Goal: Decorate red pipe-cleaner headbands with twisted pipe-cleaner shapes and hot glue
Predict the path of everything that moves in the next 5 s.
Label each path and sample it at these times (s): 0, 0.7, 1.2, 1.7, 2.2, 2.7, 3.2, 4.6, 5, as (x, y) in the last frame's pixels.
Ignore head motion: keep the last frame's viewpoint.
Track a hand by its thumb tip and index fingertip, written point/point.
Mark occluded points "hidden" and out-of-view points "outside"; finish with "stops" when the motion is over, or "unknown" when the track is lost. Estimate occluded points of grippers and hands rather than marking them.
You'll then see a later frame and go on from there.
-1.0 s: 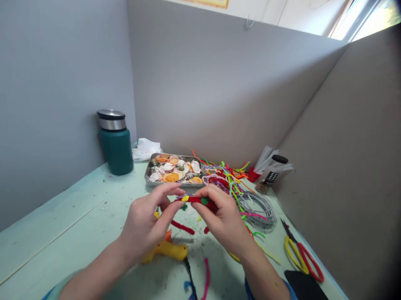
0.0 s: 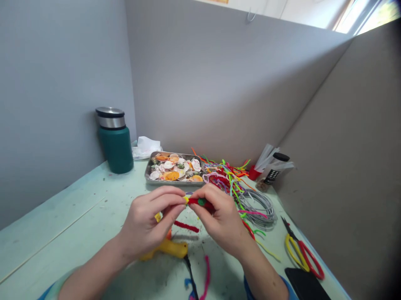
red pipe-cleaner headband: (194, 201) (191, 206) (180, 193) (180, 194) (178, 188) (177, 191) (180, 185) stops
small yellow pipe-cleaner shape: (187, 200) (184, 207) (172, 198) (171, 196) (170, 193) (171, 192) (173, 190) (174, 197) (173, 191)
left hand: (180, 207)/(188, 205) (183, 203)/(181, 220) (175, 193)/(175, 204) (176, 196)/(177, 206) (171, 187)/(172, 202) (174, 194)/(172, 204) (170, 183)/(177, 195) (176, 192)/(179, 200) (175, 191)/(177, 193)
right hand: (194, 203)/(190, 203) (192, 207)/(187, 208) (204, 199)/(203, 190) (205, 197)/(204, 185) (209, 193)/(209, 195) (208, 194)/(207, 195) (211, 190)/(212, 196) (212, 187)/(212, 190) (213, 187)/(212, 190)

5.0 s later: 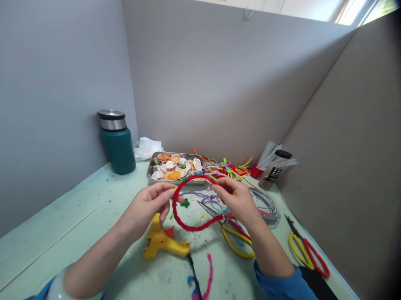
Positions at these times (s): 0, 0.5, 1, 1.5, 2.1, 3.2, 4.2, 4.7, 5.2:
red pipe-cleaner headband: (180, 187) (184, 192) (174, 184) (170, 181) (175, 184) (177, 182) stops
small yellow pipe-cleaner shape: (174, 190) (175, 193) (163, 184) (160, 182) (168, 186) (170, 189) stops
yellow hot glue gun: (160, 241) (160, 241) (159, 242) (197, 231) (203, 194) stops
left hand: (176, 191)/(179, 192) (177, 191)/(174, 197) (163, 185)/(164, 187) (160, 182)/(161, 185) (167, 186)/(167, 188) (170, 187)/(169, 190) stops
right hand: (214, 186)/(214, 189) (209, 189)/(208, 194) (169, 244)/(177, 232) (213, 244)/(195, 225) (196, 201)/(191, 211) (194, 206)/(198, 221) (193, 208)/(198, 222) stops

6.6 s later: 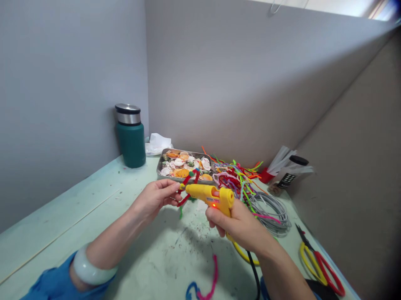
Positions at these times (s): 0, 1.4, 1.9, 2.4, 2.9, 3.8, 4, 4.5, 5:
red pipe-cleaner headband: (187, 179) (189, 182) (195, 188) (197, 189) (197, 188) (187, 181) (189, 178) (191, 176) (186, 178)
small yellow pipe-cleaner shape: (182, 187) (183, 188) (188, 191) (191, 192) (192, 193) (184, 190) (185, 181) (189, 178) (185, 176)
yellow hot glue gun: (216, 197) (177, 259) stops
left hand: (183, 185)/(182, 188) (185, 186)/(183, 192) (188, 189)/(186, 194) (185, 198)/(189, 197) (188, 202)/(192, 197) (187, 188)/(183, 199) (184, 183)/(189, 192) (190, 194)/(195, 195) (184, 191)/(187, 190)
right hand: (206, 211)/(212, 224) (180, 234)/(183, 223) (185, 211)/(184, 220) (185, 216)/(183, 225) (188, 215)/(184, 223) (182, 221)/(181, 222) (185, 215)/(183, 221) (187, 210)/(183, 216) (190, 208)/(186, 207)

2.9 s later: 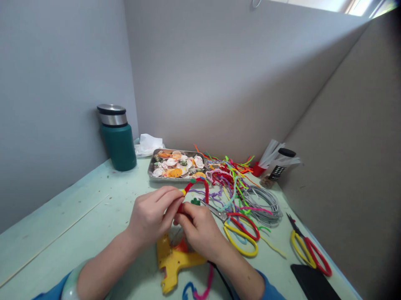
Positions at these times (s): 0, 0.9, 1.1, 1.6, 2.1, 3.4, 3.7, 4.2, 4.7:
red pipe-cleaner headband: (189, 187) (177, 181) (179, 177) (182, 176) (177, 178) (173, 160) (173, 159) (173, 161) (175, 162)
small yellow pipe-cleaner shape: (184, 193) (175, 190) (176, 182) (180, 178) (175, 176) (167, 171) stops
left hand: (179, 202)/(184, 197) (177, 188)/(174, 199) (175, 183)/(181, 192) (181, 194)/(187, 195) (175, 191)/(179, 190) (172, 186)/(174, 184) (172, 186)/(175, 184) (173, 185)/(176, 186) (175, 186)/(179, 188)
right hand: (180, 215)/(177, 224) (174, 222)/(173, 223) (178, 216)/(176, 221) (179, 210)/(175, 217) (182, 208)/(178, 208) (190, 201)/(184, 199) (191, 201)/(185, 198) (191, 200)/(185, 198) (190, 201)/(183, 201)

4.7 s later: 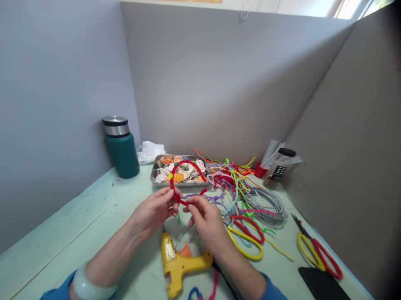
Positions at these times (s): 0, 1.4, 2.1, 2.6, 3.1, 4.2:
red pipe-cleaner headband: (175, 167) (169, 173) (173, 173) stops
small yellow pipe-cleaner shape: (170, 176) (159, 183) stops
left hand: (176, 191)/(180, 193) (170, 191)/(170, 192) (182, 197)/(178, 205) (191, 203)/(186, 215) (195, 212)/(191, 226) (199, 216)/(194, 230)
right hand: (191, 205)/(185, 205) (187, 197)/(185, 183) (229, 192)/(226, 185) (223, 198)/(223, 192) (251, 177)/(253, 175) (293, 159)/(284, 162)

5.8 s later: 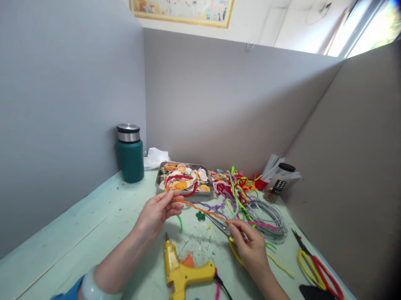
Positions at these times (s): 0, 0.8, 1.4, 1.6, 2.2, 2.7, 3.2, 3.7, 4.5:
orange pipe cleaner: (195, 208) (193, 220) (201, 208) (204, 219) (201, 219) hidden hidden hidden hidden
left hand: (175, 192)/(180, 193) (179, 203)/(174, 212) (185, 200)/(185, 205) (194, 209)/(196, 217) (192, 206)/(189, 217) (203, 220)/(200, 229) (202, 223)/(200, 232) (203, 223)/(201, 233) (198, 217)/(198, 228)
right hand: (231, 225)/(227, 226) (228, 231)/(224, 233) (225, 231)/(226, 215) (221, 233)/(220, 217) (227, 234)/(222, 234) (243, 181)/(246, 176) (219, 179)/(221, 176) (239, 161)/(240, 159) (221, 168)/(222, 166)

